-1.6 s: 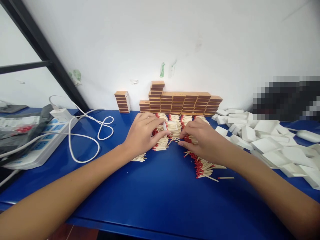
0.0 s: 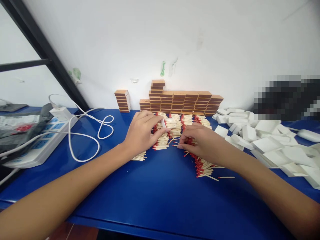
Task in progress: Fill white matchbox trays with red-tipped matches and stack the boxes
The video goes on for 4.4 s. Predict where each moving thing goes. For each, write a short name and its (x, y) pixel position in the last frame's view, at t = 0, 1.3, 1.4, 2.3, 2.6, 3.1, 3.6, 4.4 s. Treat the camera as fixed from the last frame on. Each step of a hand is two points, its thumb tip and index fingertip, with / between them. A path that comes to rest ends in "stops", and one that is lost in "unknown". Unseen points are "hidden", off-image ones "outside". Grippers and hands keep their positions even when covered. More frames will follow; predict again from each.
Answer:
white matchbox tray: (170, 123) (170, 124) (170, 124) (172, 126) (176, 130) (178, 132) (170, 121) (170, 123)
left hand: (169, 130)/(164, 120) (170, 131)/(165, 121) (169, 130)/(165, 121) (172, 134)/(166, 123) (178, 141)/(173, 126) (179, 142)/(175, 127) (170, 127)/(164, 122) (171, 130)/(165, 121)
right hand: (178, 144)/(183, 147) (179, 139)/(181, 144) (177, 143)/(177, 146) (185, 129)/(188, 133) (182, 129)/(185, 133) (181, 128)/(182, 131) (182, 131)/(181, 134) (178, 141)/(179, 142)

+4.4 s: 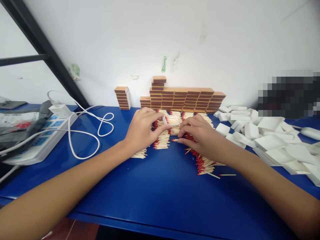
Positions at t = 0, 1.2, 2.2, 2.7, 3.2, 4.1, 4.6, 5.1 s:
white matchbox tray: (170, 120) (178, 128) (170, 117) (172, 119) stops
left hand: (172, 127)/(166, 118) (179, 138)/(176, 124) (169, 122)/(165, 115) (172, 124)/(167, 117) (172, 126)/(167, 117) stops
right hand: (179, 138)/(180, 140) (185, 124)/(186, 126) (178, 138)/(180, 140) (182, 137)/(185, 141) (180, 139)/(183, 143) (177, 140)/(178, 144) (173, 140)/(175, 144) (179, 136)/(183, 140)

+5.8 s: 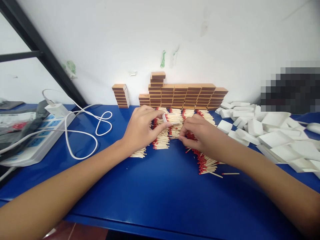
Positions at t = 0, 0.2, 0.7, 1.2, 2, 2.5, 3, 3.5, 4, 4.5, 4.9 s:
white matchbox tray: (171, 118) (171, 117) (175, 122) (176, 124) (177, 124) (176, 119) (176, 120) (177, 121) (179, 124) stops
left hand: (172, 125)/(166, 116) (172, 125)/(165, 116) (174, 130)/(170, 119) (175, 132)/(173, 121) (176, 132)/(174, 120) (174, 125)/(170, 116) (175, 128)/(172, 118) (177, 128)/(174, 119) (178, 132)/(177, 121) (176, 124)/(173, 115) (177, 129)/(176, 117)
right hand: (180, 135)/(183, 139) (184, 134)/(187, 138) (184, 126)/(188, 130) (182, 130)/(185, 133) (182, 124)/(185, 129) (181, 120)/(187, 126) (180, 120)/(180, 126) (182, 120)/(180, 120) (183, 122)/(186, 127) (180, 115)/(180, 121) (177, 117)/(180, 125)

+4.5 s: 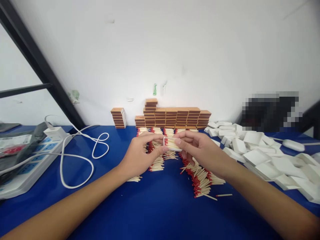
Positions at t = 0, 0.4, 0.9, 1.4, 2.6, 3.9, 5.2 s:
white matchbox tray: (172, 143) (174, 145) (165, 132) (165, 137) stops
left hand: (170, 147)/(167, 138) (171, 152)/(170, 140) (161, 139)/(159, 132) (162, 141)/(160, 133) (164, 142)/(161, 135) (165, 144)/(162, 136) (165, 145)/(162, 134)
right hand: (172, 140)/(173, 143) (170, 141)/(174, 147) (176, 146)/(180, 151) (175, 156)/(175, 160) (172, 158)/(175, 164) (173, 160)/(178, 165) (172, 170)/(176, 174)

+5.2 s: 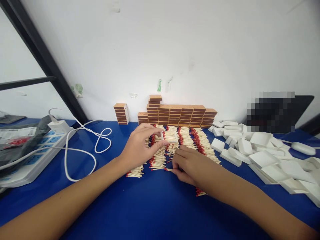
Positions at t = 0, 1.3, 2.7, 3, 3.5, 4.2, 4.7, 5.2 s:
red-tipped match: (170, 170) (176, 141) hidden hidden hidden hidden hidden hidden
right hand: (174, 168)/(177, 172) (182, 142)/(185, 147) (185, 137)/(187, 142) (182, 138)/(182, 141) (192, 133)/(191, 136) (178, 154)/(181, 159) (178, 143)/(179, 148) (212, 133)/(219, 136)

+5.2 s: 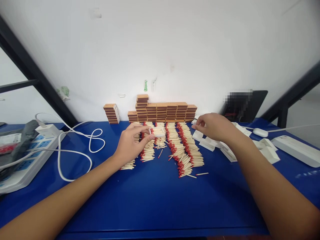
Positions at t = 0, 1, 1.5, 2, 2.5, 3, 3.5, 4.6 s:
white matchbox tray: (158, 132) (153, 131) (142, 123) (144, 119) (149, 124) (149, 124) (146, 127) (148, 130)
brown matchbox sleeve: (142, 97) (142, 97) (145, 91) (158, 117) (160, 119) (160, 121) (155, 125) (154, 128)
left hand: (154, 136)/(152, 130) (152, 135)/(149, 128) (142, 125)/(140, 122) (141, 123)/(138, 118) (146, 128)/(144, 122) (146, 128)/(145, 122) (143, 123)/(142, 123) (146, 126)/(148, 122)
right hand: (193, 126)/(199, 128) (150, 93)/(157, 100) (150, 89)/(151, 96) (161, 113)/(165, 125) (164, 114)/(166, 123) (165, 116)/(167, 123) (160, 122)/(163, 127) (160, 122)/(162, 123)

